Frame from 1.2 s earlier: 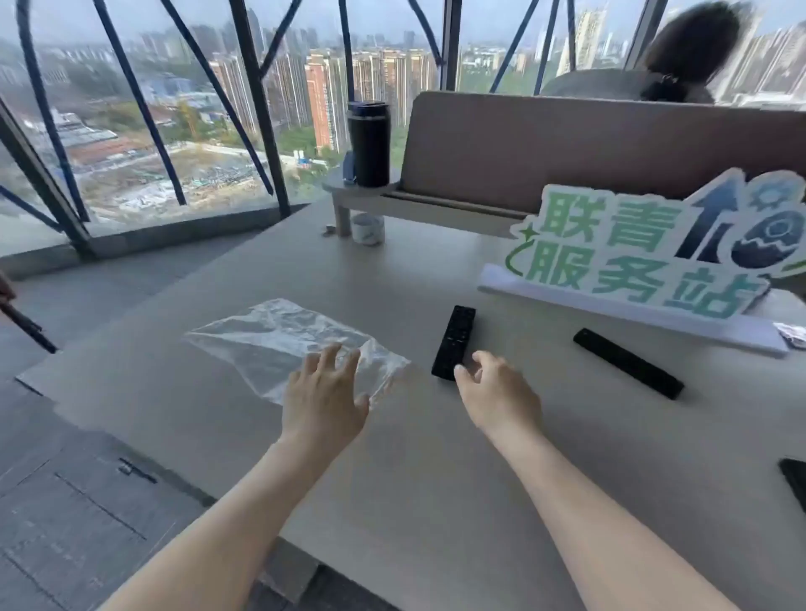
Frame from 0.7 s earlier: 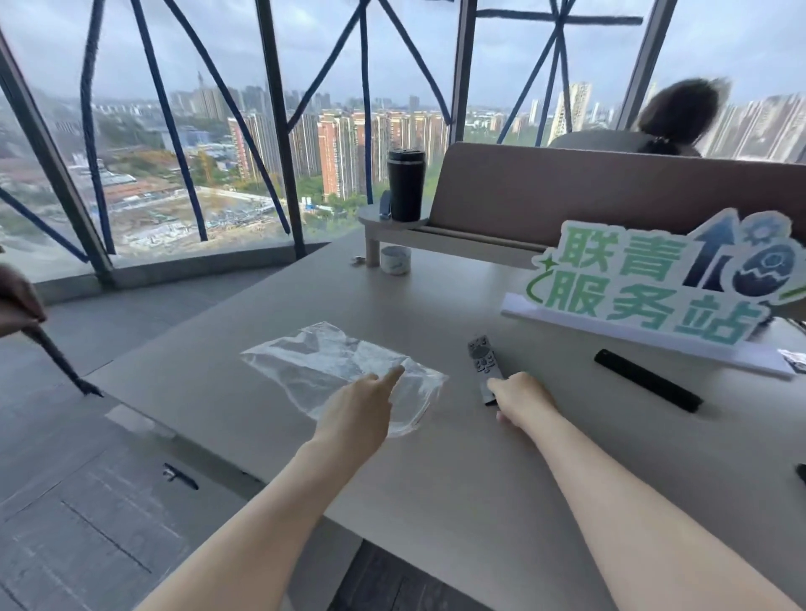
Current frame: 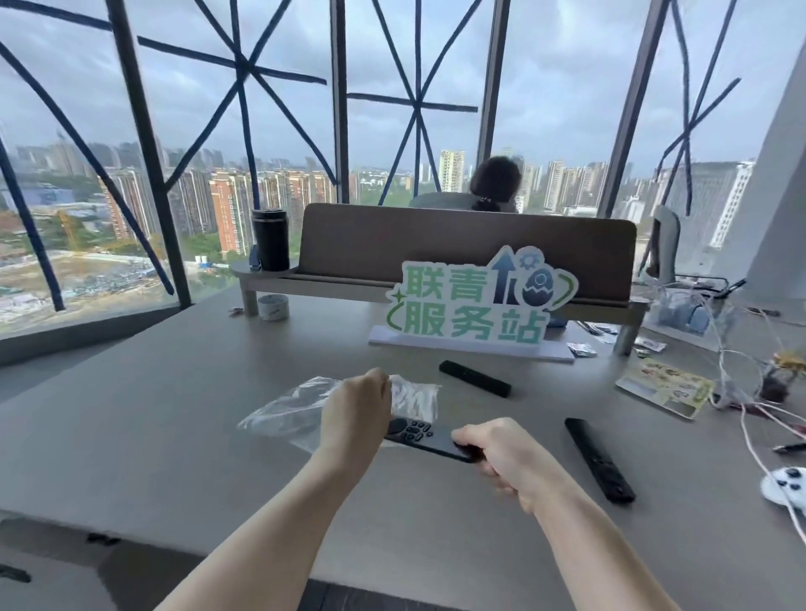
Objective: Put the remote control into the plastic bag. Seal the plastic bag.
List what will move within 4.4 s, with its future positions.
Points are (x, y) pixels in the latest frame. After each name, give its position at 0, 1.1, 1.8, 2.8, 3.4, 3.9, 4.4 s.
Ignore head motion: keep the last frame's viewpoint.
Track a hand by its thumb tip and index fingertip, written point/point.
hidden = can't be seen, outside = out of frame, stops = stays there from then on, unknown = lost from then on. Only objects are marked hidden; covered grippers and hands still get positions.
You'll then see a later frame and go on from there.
clear plastic zip bag: (334, 411) (419, 439) (410, 442) (414, 437) (417, 444) (413, 444) (529, 442)
black remote control: (598, 460) (585, 463) (432, 449) (432, 449) hidden hidden hidden
slim black remote control: (475, 378) (475, 378) (475, 378) (530, 398) hidden hidden hidden
left hand: (381, 378)/(379, 395) (439, 424)/(430, 444) (425, 422)/(428, 437) (443, 402)/(440, 419) (446, 426)/(452, 438) (375, 458)/(396, 438) (567, 459)/(535, 394)
right hand: (454, 438)/(481, 445) (592, 485)/(605, 501) (518, 468)/(515, 480) (552, 407)/(565, 421) (516, 469)/(509, 480) (501, 446)/(493, 441) (526, 315)/(523, 305)

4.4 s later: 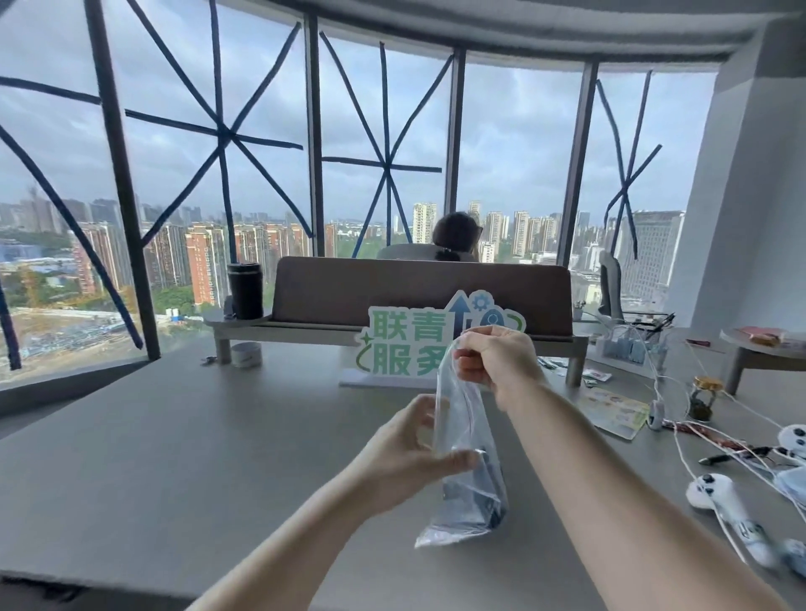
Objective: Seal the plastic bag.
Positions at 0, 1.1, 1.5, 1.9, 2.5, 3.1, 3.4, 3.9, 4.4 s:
clear plastic zip bag: (463, 454) (469, 441) (457, 443) (446, 440) (442, 441) (421, 436) (391, 425) (358, 423) (284, 355)
left hand: (482, 458)/(464, 411) (426, 345)/(432, 351) (425, 340)/(427, 343) (433, 327)/(437, 332) (430, 328)/(431, 335) (389, 323)/(394, 331) (345, 319)/(353, 326) (304, 315)/(310, 317) (225, 303)/(232, 301)
right hand: (460, 347)/(458, 339) (459, 333)/(466, 318) (451, 341)/(457, 352) (440, 336)/(441, 338) (442, 334)/(447, 342) (452, 346)/(459, 359) (465, 362)/(470, 376) (439, 337)/(455, 355) (328, 296)/(339, 308)

